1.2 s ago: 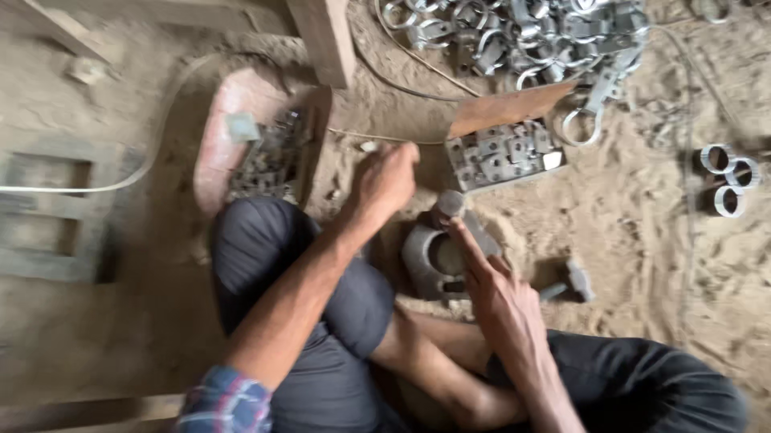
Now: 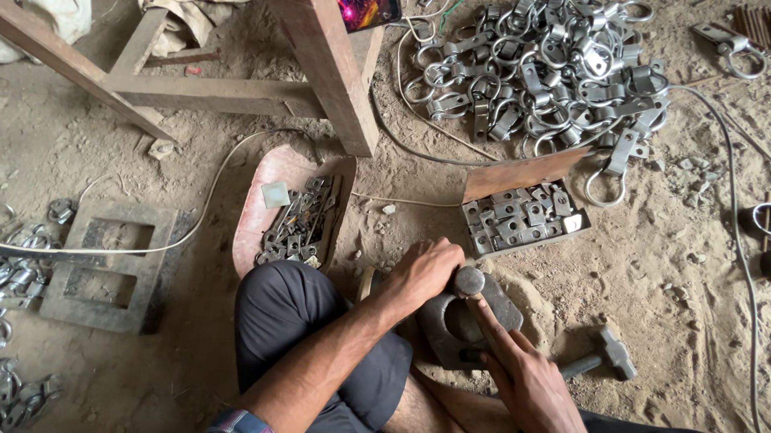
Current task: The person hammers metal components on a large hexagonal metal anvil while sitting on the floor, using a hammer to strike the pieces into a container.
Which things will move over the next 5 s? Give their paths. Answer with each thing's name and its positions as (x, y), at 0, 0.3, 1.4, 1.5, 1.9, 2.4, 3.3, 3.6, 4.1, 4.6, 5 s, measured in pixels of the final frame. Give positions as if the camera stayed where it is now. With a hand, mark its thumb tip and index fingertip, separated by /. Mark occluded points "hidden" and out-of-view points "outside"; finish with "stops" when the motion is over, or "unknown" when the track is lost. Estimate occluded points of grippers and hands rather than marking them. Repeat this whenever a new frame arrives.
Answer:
round-headed hammer with wooden handle: (476, 298) (475, 297) (473, 299) (473, 300) (473, 300) (475, 300) (475, 302) (476, 302) (480, 299) (499, 295) (497, 297)
left hand: (445, 261)/(452, 262) (446, 262)/(453, 262) (446, 258)/(450, 258) (447, 259)/(451, 259) (446, 260)/(449, 263) (444, 261)/(450, 262) (447, 262)/(451, 264) (449, 263)/(452, 267) (452, 264)/(459, 264) (455, 266)/(468, 260) (453, 264)/(465, 264)
right hand: (484, 356)/(481, 297) (482, 355)/(481, 299) (478, 353)/(477, 295) (477, 353)/(475, 295) (478, 355)/(476, 294) (480, 354)/(479, 297) (481, 355)/(480, 296) (482, 357)/(481, 297) (497, 359)/(486, 303) (511, 353)/(505, 297) (506, 352)/(500, 297)

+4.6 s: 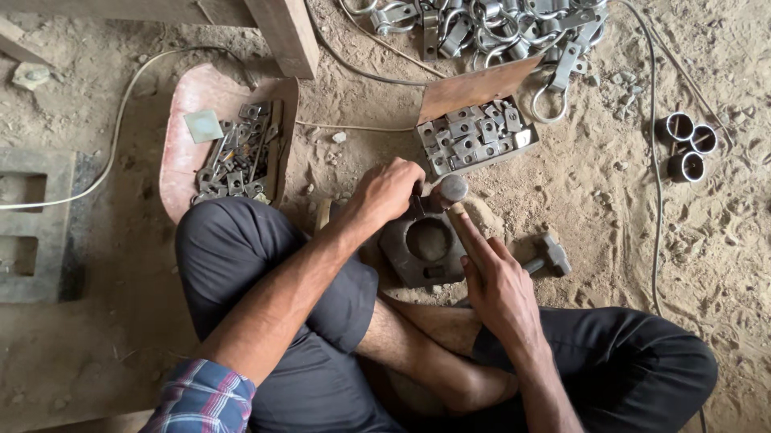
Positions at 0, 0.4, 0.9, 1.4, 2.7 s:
round-headed hammer with wooden handle: (457, 208) (455, 211) (474, 201) (475, 209) (423, 193)
small metal clamp piece: (417, 200) (407, 210) (412, 189) (406, 196) (398, 177)
left hand: (405, 188)/(418, 181) (403, 186)/(415, 185) (409, 206)/(413, 173) (414, 216)/(411, 185) (384, 183)/(402, 166)
right hand: (468, 262)/(463, 210) (464, 261)/(460, 210) (480, 257)/(482, 206) (480, 256)/(482, 208) (430, 241)/(426, 185)

